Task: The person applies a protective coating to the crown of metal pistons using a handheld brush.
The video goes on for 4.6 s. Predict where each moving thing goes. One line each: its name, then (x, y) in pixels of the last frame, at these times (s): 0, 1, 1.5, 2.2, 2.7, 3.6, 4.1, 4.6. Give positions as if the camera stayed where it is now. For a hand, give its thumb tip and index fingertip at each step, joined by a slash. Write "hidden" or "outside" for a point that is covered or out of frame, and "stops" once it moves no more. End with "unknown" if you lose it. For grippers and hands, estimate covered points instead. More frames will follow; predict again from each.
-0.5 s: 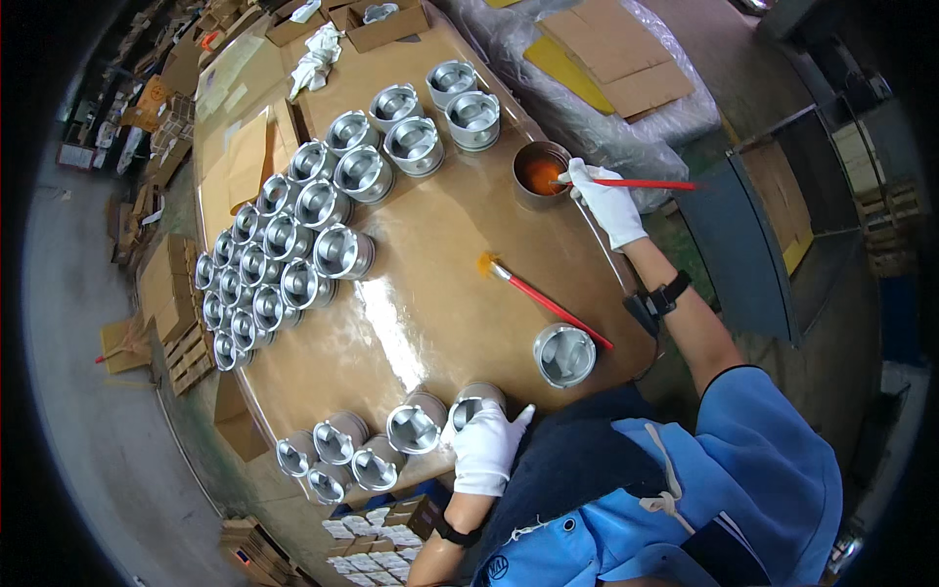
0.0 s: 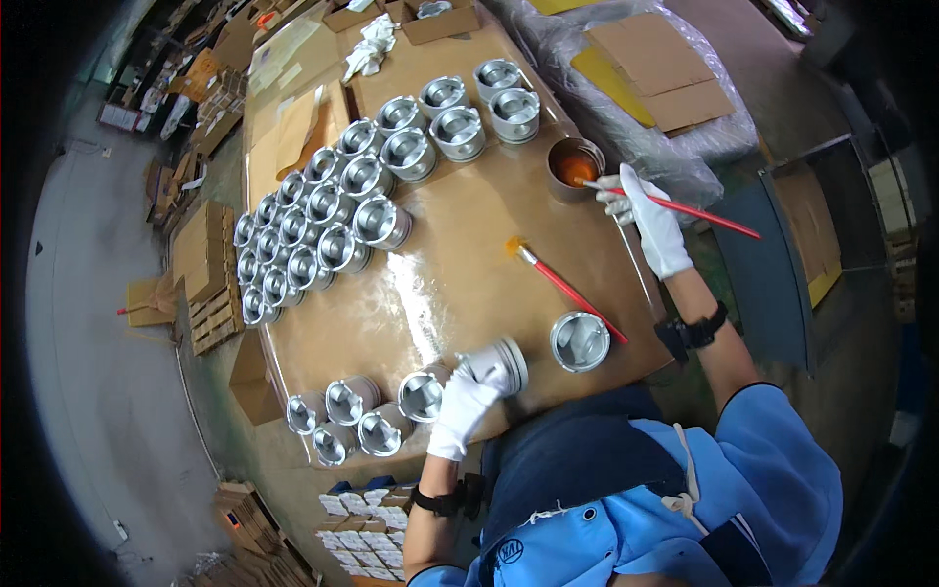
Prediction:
red-handled thin brush: (672, 205) (630, 287) (657, 221) (666, 188) (628, 267) (632, 281) (653, 192) (660, 181)
silver metal piston: (496, 367) (499, 298) (422, 198) stops
silver metal piston: (580, 340) (580, 340) (580, 340) (570, 333) (496, 286) (493, 209) (465, 173) (465, 173)
left hand: (504, 368)/(501, 359) (497, 281)/(501, 285) (444, 201)/(432, 202) (588, 342)/(570, 340) (454, 291)/(481, 270) (514, 201)/(490, 205) (496, 287)/(484, 276) (459, 399)/(429, 405)
right hand: (625, 165)/(601, 184) (525, 292)/(532, 280) (586, 197)/(584, 239) (618, 154)/(599, 172) (549, 239)/(541, 279) (554, 272)/(551, 255) (601, 159)/(591, 177) (612, 153)/(597, 171)

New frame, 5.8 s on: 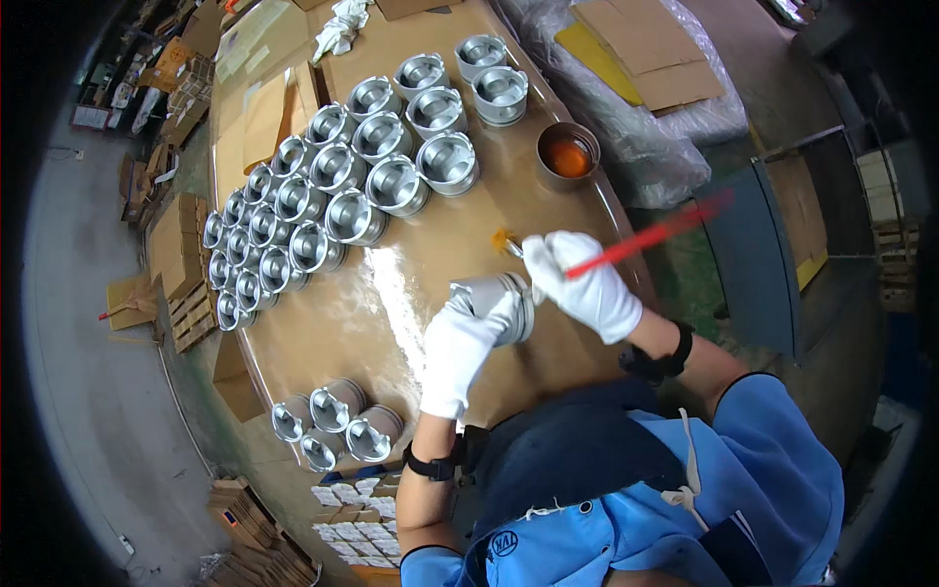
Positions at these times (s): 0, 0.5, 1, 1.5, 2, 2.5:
red-handled thin brush: (631, 245) (662, 274) (652, 271) (647, 266) (613, 245) (664, 159)
silver metal piston: (493, 308) (492, 142) (498, 127) (507, 142) stops
silver metal piston: (292, 418) (292, 418) (292, 418) (292, 418) (291, 414) (261, 422)
left hand: (505, 304)/(489, 301) (522, 161)/(488, 159) (516, 144)/(510, 147) (536, 245)/(523, 221) (305, 399)/(292, 407) (275, 425)/(263, 418)
right hand: (522, 270)/(534, 274) (564, 279)/(567, 249) (563, 268)/(566, 262) (563, 257)/(566, 288) (539, 230)/(530, 255) (608, 137)/(597, 157)

